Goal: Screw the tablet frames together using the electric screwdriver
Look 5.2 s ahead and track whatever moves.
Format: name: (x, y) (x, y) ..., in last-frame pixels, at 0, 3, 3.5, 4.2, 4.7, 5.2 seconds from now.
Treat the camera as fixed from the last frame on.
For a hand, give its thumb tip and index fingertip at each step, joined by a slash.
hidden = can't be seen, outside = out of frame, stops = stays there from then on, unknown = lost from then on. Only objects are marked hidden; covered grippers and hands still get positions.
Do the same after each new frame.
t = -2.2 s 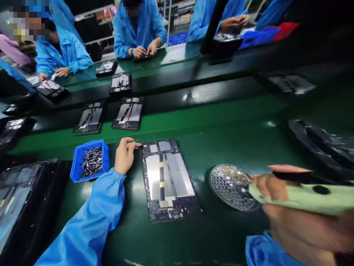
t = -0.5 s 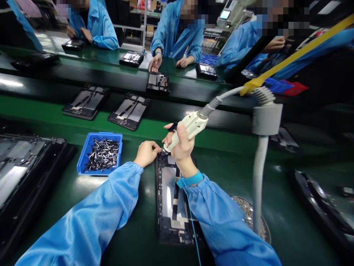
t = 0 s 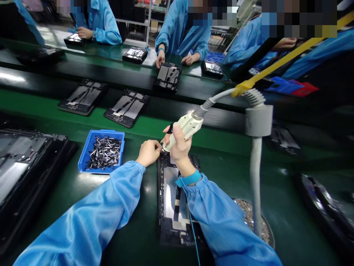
cream electric screwdriver: (184, 130) outside outside outside (251, 254) outside
small black flex part: hidden hidden hidden (123, 147) (176, 180) (198, 199)
right hand: (174, 123)/(166, 132) outside/(325, 231) outside/(306, 215) outside/(233, 231) outside/(203, 227) unknown

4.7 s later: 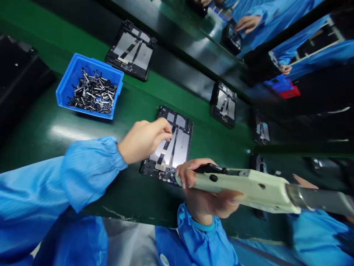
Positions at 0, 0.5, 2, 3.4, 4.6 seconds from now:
cream electric screwdriver: (241, 186) (345, 238) (313, 206) (331, 190) outside
small black flex part: (171, 135) (183, 156) (171, 117) (190, 164) (190, 167)
left hand: (168, 136)/(168, 136) (178, 155)/(177, 159) (173, 117)/(167, 116) (192, 168)/(189, 166) (194, 165)/(186, 170)
right hand: (241, 197)/(193, 170) outside/(264, 180) (318, 208)/(265, 174) outside/(269, 159) outside/(293, 171)

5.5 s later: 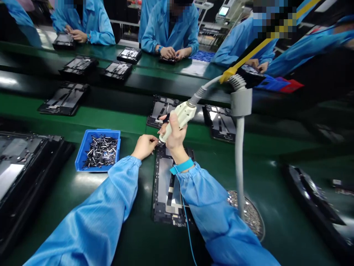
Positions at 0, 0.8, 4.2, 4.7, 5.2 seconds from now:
cream electric screwdriver: (178, 120) (179, 120) outside (336, 220) outside
right hand: (170, 113)/(162, 120) (169, 114)/(162, 122) (353, 219)/(291, 194) (330, 212)/(277, 193) outside/(254, 234)

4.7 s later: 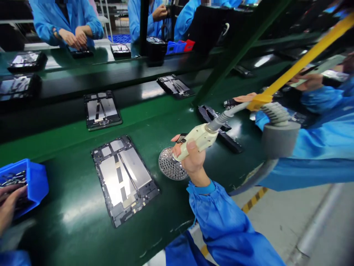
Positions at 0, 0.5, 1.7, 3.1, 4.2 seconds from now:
cream electric screwdriver: (196, 141) (148, 210) (212, 178) hidden (82, 130)
small black flex part: hidden (15, 199) (136, 175) (95, 152) (101, 153)
right hand: (187, 139)/(174, 140) (153, 228)/(129, 195) (213, 186)/(173, 170) unknown

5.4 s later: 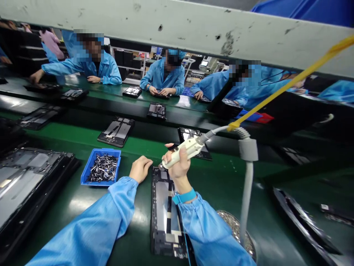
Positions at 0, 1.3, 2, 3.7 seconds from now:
cream electric screwdriver: (184, 152) (181, 152) (176, 152) hidden
open black tablet frame: (168, 213) (168, 213) (168, 213) (156, 161)
left hand: (151, 163)/(154, 165) (158, 172)/(159, 173) (157, 177)/(155, 166) (150, 154)/(147, 151)
right hand: (183, 145)/(169, 147) (180, 147)/(166, 148) (173, 146)/(163, 148) unknown

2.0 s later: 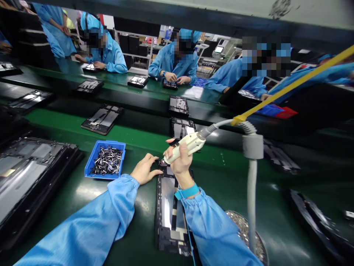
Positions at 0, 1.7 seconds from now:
open black tablet frame: (173, 211) (164, 158)
left hand: (162, 172)/(160, 160) (155, 148)/(152, 145)

